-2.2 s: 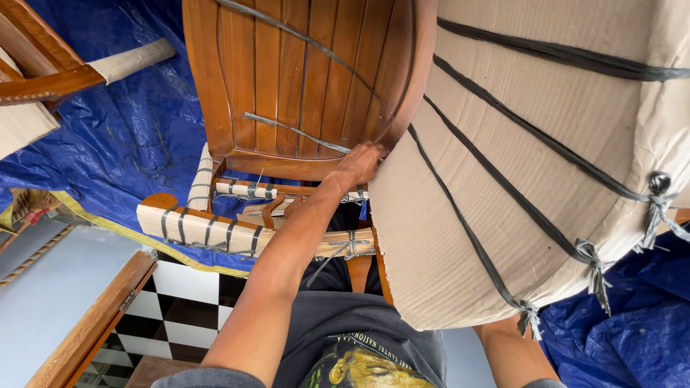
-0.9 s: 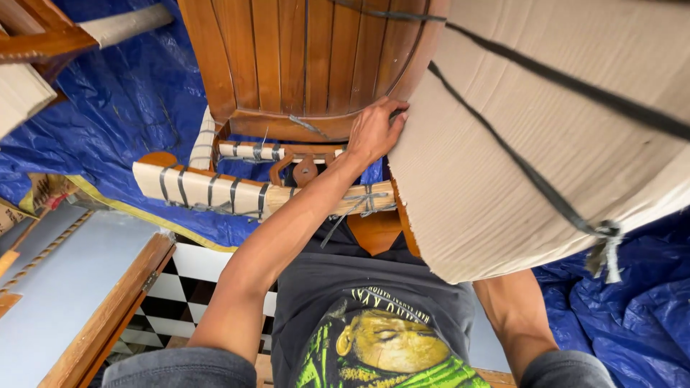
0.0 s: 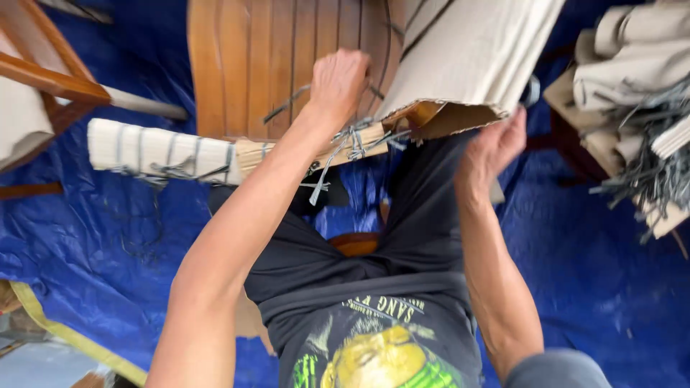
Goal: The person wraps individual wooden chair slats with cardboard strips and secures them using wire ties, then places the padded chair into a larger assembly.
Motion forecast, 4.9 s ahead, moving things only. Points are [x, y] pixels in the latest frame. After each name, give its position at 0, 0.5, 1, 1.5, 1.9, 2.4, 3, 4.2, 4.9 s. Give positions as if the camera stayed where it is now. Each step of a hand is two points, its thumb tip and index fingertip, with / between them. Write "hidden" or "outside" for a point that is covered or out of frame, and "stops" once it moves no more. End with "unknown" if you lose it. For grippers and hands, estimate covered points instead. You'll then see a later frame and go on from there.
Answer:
dark grey plastic tie: [394, 102] [420, 100] [438, 36] outside outside outside outside outside [383, 27]
left hand: [366, 80]/[364, 79] outside outside unknown
right hand: [495, 109]/[490, 105] [543, 75]/[520, 77] outside outside outside outside outside [457, 10]/[453, 24] [415, 46]/[410, 34]

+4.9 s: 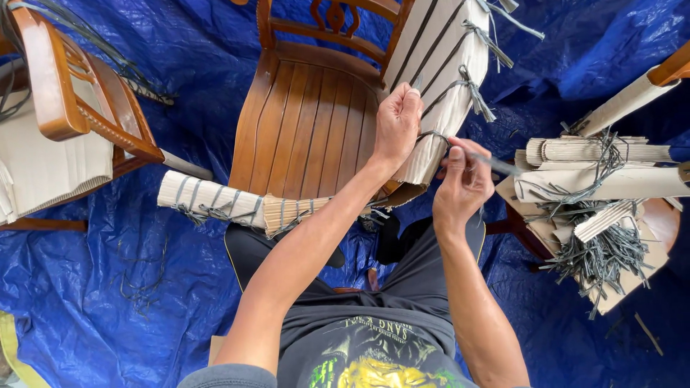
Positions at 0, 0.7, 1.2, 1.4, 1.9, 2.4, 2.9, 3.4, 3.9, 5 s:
dark grey plastic tie: [434, 135] [437, 132] [454, 128] [460, 119] [445, 127] [445, 133] [446, 123] stops
left hand: [415, 89]/[411, 113] [413, 97]/[408, 118] [458, 127]/[457, 128] [479, 112]/[479, 106] [438, 132]/[430, 130] [441, 141]/[429, 142] [436, 130]/[436, 120] stops
right hand: [458, 148]/[454, 140] [465, 119]/[461, 126] [450, 123]/[454, 125] [444, 130]/[451, 131] [450, 119]/[447, 126] [453, 123]/[452, 129] [454, 117]/[454, 117] [448, 115]/[461, 113] [445, 122]/[448, 115] [449, 129]/[456, 124]

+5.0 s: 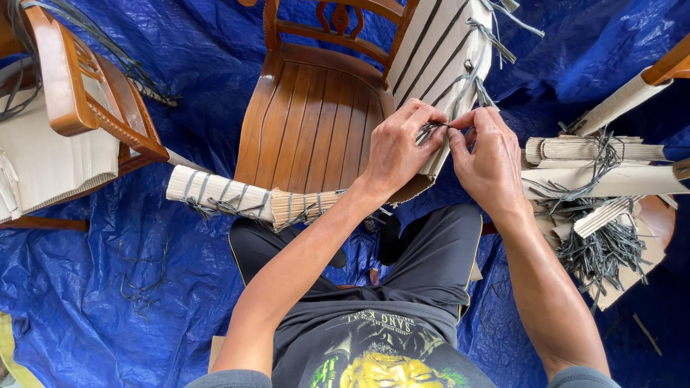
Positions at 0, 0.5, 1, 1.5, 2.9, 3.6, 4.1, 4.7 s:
dark grey plastic tie: [445, 125] [446, 124] [446, 129] [453, 129] [462, 163] stops
left hand: [443, 131]/[441, 120] [440, 136]/[433, 118] [449, 142]/[444, 132] [443, 143]/[436, 138] outside [364, 286]/[366, 283] [359, 282]/[361, 281] [359, 279]/[361, 276]
right hand: [452, 131]/[459, 126] [456, 129]/[462, 118] [452, 126]/[452, 125] [474, 105]/[484, 115] [383, 274]/[384, 272] [385, 279]/[382, 280] [382, 281]/[379, 280] [385, 274]/[382, 275]

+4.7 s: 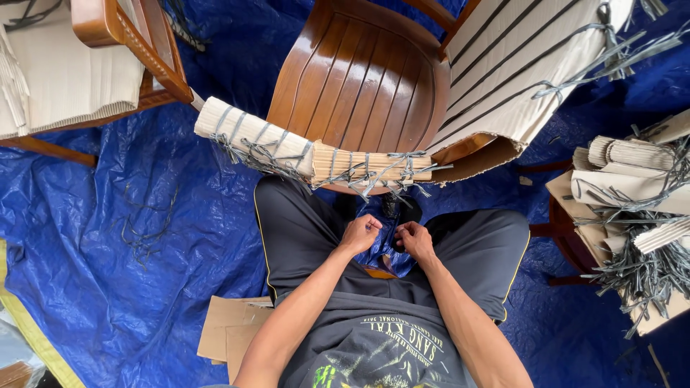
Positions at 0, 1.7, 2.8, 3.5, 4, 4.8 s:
wooden armchair partly wrapped in cardboard: [375, 86] [394, 15] outside outside [440, 17] outside
left hand: [376, 228]/[379, 226] [320, 98]/[319, 112] outside/[293, 22] outside outside outside
right hand: [401, 228]/[397, 230] outside [516, 18]/[508, 28] [525, 97]/[501, 103] [497, 124]/[471, 130] [570, 45]/[578, 35]

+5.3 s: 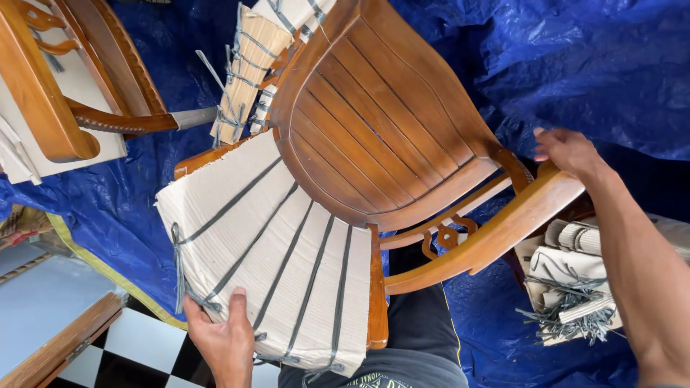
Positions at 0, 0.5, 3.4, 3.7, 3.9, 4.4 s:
wooden armchair partly wrapped in cardboard: [367, 145] [333, 162] [359, 60] [409, 79] stops
left hand: [239, 287]/[207, 274] [177, 340]/[137, 318] unknown
right hand: [535, 134]/[540, 145] [452, 129]/[470, 124] [465, 116]/[452, 112] [491, 219]/[491, 212] [499, 245]/[501, 240] [599, 150]/[615, 144]

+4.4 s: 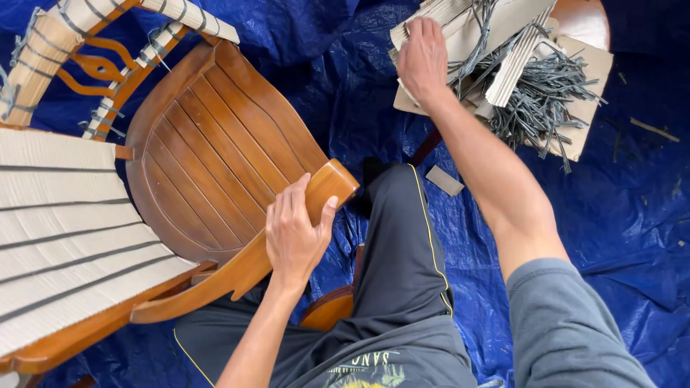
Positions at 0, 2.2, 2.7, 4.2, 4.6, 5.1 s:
long folded corrugated cardboard strip: hidden [514, 23] [534, 25] [600, 37] [638, 31] [389, 188]
left hand: [334, 199]/[305, 176] [338, 197]/[307, 175] [331, 192]/[300, 170] [325, 191]/[296, 167] [321, 191]/[292, 165] [241, 225]/[276, 198]
right hand: [412, 43]/[413, 29] [469, 8]/[461, 12] [556, 27]/[558, 11] [629, 60]/[613, 64] [684, 61]/[656, 64] [476, 114]/[462, 116]

